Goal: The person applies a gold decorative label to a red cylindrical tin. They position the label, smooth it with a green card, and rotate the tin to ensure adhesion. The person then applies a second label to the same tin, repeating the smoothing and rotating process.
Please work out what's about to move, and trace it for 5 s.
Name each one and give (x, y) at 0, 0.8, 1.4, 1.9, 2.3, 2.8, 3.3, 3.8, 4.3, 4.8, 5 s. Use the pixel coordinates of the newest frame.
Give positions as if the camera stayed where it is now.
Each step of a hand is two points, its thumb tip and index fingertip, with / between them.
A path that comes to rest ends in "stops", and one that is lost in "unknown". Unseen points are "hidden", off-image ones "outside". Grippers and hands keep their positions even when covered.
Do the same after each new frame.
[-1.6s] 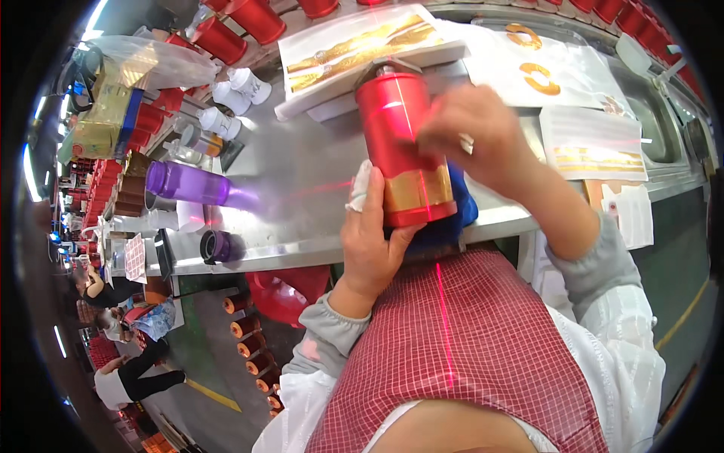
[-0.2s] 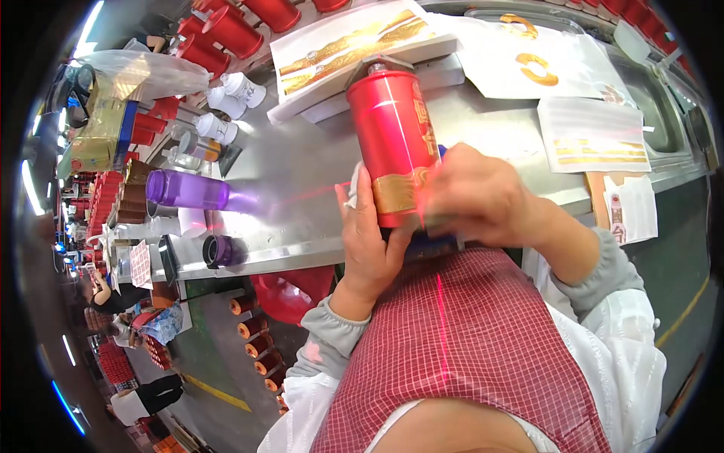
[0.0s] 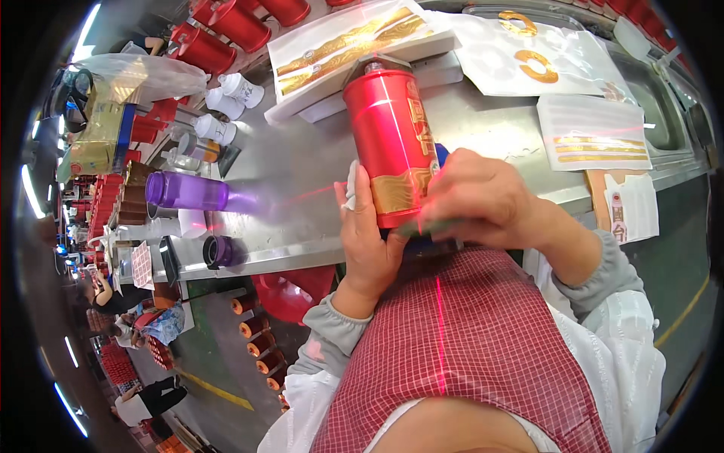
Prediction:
green smoothing card: (430, 225) (435, 190) (429, 226) (434, 224) (441, 187) (441, 214) (444, 216) (448, 196) (441, 183) (446, 152) (448, 200)
right hand: (439, 193)/(435, 180) (443, 209)/(441, 193) (438, 198)/(437, 178) (442, 210)/(442, 191) (436, 182)/(435, 162) (442, 197)/(439, 177) (445, 208)/(444, 190) (444, 196)/(443, 186) (437, 196)/(435, 180) (442, 184)/(439, 168) (444, 199)/(439, 189)

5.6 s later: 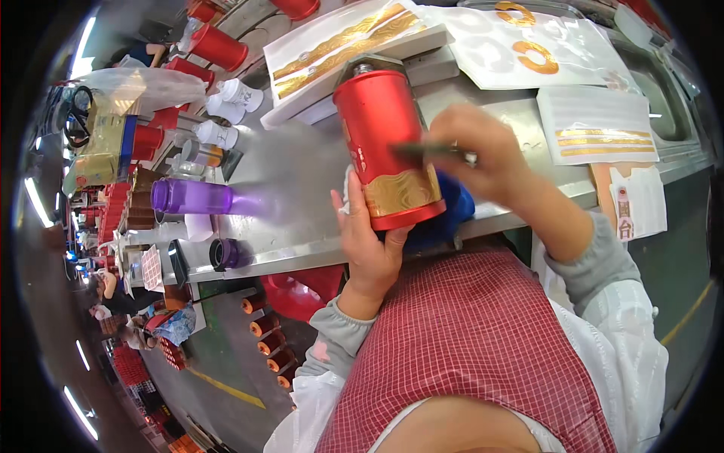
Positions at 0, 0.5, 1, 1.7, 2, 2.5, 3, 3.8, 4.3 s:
red cylindrical tin: (387, 146) (388, 147) (386, 145) (384, 136) (388, 143) (387, 144) (386, 146) (389, 138) (397, 136)
green smoothing card: (428, 151) (439, 180) (457, 150) (472, 150) (447, 189) (434, 126) (431, 148) (436, 126) (468, 169)
small white wiping cloth: (347, 189) (346, 205) (332, 172) (416, 180) (346, 172) (343, 180) (345, 185) (362, 175) (367, 170)
left hand: (413, 224)/(347, 173) (404, 223)/(346, 174) (408, 180)/(342, 131) (422, 220)/(431, 179) (421, 217)/(355, 156) (417, 219)/(348, 164) (413, 219)/(347, 167) (441, 209)/(364, 158) (438, 204)/(368, 155)
right hand: (433, 169)/(435, 150) (429, 171)/(429, 154) (455, 155)/(457, 148) (473, 151)/(471, 135) (436, 187)/(431, 166) (425, 172)/(424, 157) (421, 171)/(417, 151) (442, 157)/(441, 144) (456, 156)/(456, 144)

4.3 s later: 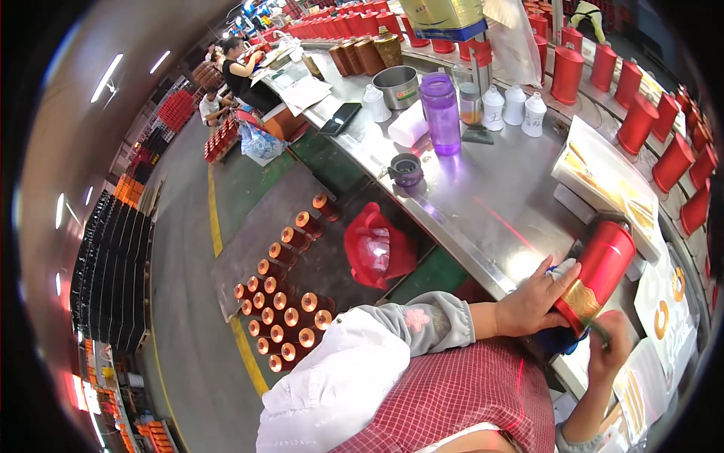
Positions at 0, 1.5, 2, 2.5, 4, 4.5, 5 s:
green smoothing card: (598, 332) (614, 310) (601, 330) (595, 335) (610, 305) (608, 308) (578, 335)
right hand: (601, 319)/(610, 315) (602, 321)/(609, 318) (602, 323)/(609, 319) (591, 324)/(600, 320) (587, 321)/(598, 311) (595, 316)/(605, 309) (585, 325)/(595, 317)

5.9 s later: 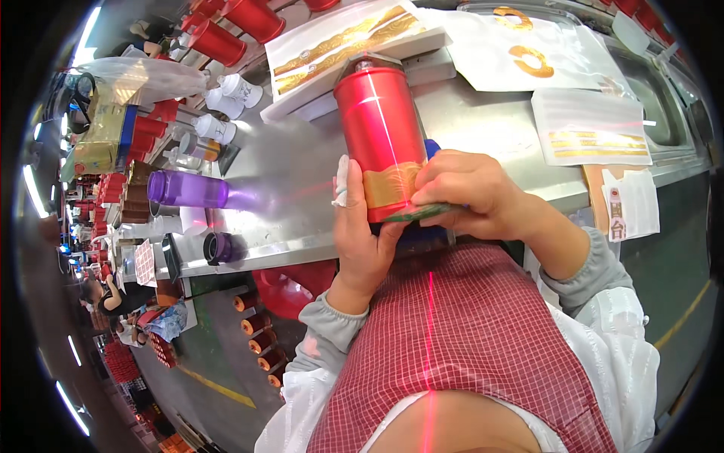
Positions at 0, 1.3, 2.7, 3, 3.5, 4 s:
red cylindrical tin: (384, 142) (380, 146) (362, 181) (389, 164) (392, 146) (388, 146)
green smoothing card: (421, 212) (430, 162) hidden hidden (439, 109) (433, 116)
small white wiping cloth: (340, 181) hidden (325, 219) (343, 184) (351, 175) hidden
square gold label: hidden hidden hidden hidden (393, 111) (384, 125)
left hand: (411, 216)/(348, 162) (384, 218)/(338, 171) (377, 248)/(330, 212) (399, 220)/(353, 175) (414, 221)/(360, 163) (375, 116)/(349, 91)
right hand: (425, 186)/(422, 167) (431, 186)/(431, 165) (561, 33)/(565, 28) (570, 16)/(571, 12) (407, 113)/(414, 112) (397, 119)/(412, 113)

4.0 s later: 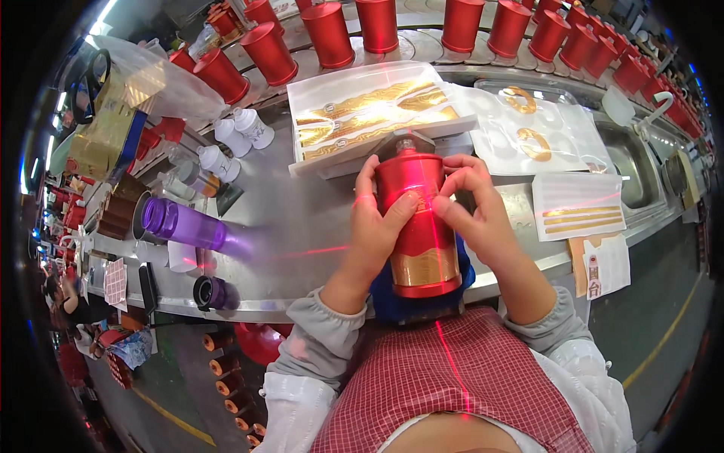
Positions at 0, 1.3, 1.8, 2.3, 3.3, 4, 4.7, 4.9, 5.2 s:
red cylindrical tin: (417, 222) (418, 224) (417, 227) (417, 224) (422, 221) (418, 226) (417, 231) (419, 239) (423, 232)
green smoothing card: (463, 200) (477, 170) (401, 148) (459, 160) (485, 182) (439, 195) (454, 215) (462, 218) (465, 209)
square gold label: (416, 202) (419, 206) (420, 202) (420, 203) (420, 200) (418, 207) (416, 207) (421, 230) (425, 222)
left hand: (413, 194)/(379, 159) (414, 204)/(374, 166) (359, 190)/(377, 162) (358, 207)/(366, 170) (407, 222)/(383, 168) (401, 186)/(381, 162) (377, 180)/(393, 172) (378, 191)/(385, 167) (381, 185)/(388, 155)
right hand: (432, 200)/(443, 194) (449, 180)/(459, 156) (412, 184)/(409, 170) (457, 190)/(455, 176) (485, 184)/(484, 168) (460, 210)/(449, 193) (462, 230)/(448, 190) (468, 233)/(457, 191) (458, 194)/(451, 164)

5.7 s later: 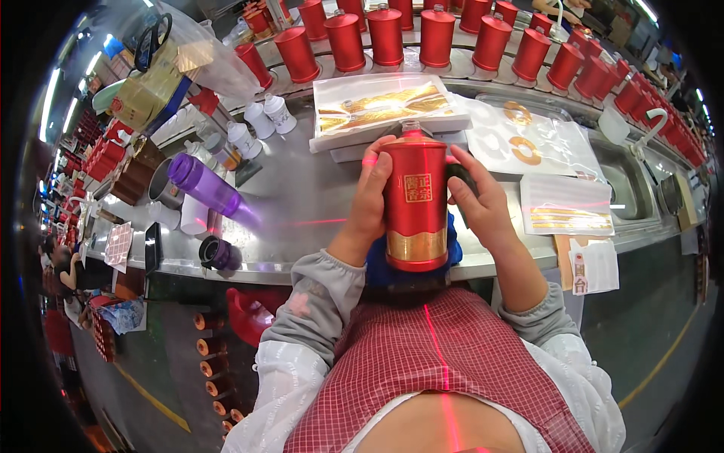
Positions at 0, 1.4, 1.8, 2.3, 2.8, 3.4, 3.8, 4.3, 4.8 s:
green smoothing card: (459, 177) (467, 172) (449, 179) (446, 192) (445, 192) (449, 186) (451, 182) (462, 162) (456, 163)
small white wiping cloth: hidden (422, 131) (375, 126) (381, 139) (376, 142) (375, 145) (370, 144) (373, 138) (385, 132)
square gold label: (417, 188) hidden (411, 175) (411, 180) (413, 181) (413, 179) (412, 180) (408, 182) (423, 172)
left hand: (381, 152)/(394, 139) (426, 164)/(454, 143) (398, 164)/(396, 132) (414, 176)/(401, 145) (406, 175)/(393, 147) (403, 172)/(390, 149) (396, 178)/(392, 154) (398, 175)/(398, 171) (406, 168)/(404, 168)
right hand: (448, 181)/(449, 152) (468, 166)/(463, 141) (444, 162)/(436, 153) (441, 174)/(431, 167) (443, 175)/(433, 166) (455, 181)/(438, 152) (452, 167)/(435, 160) (440, 173)/(434, 149) (432, 168)/(435, 165)

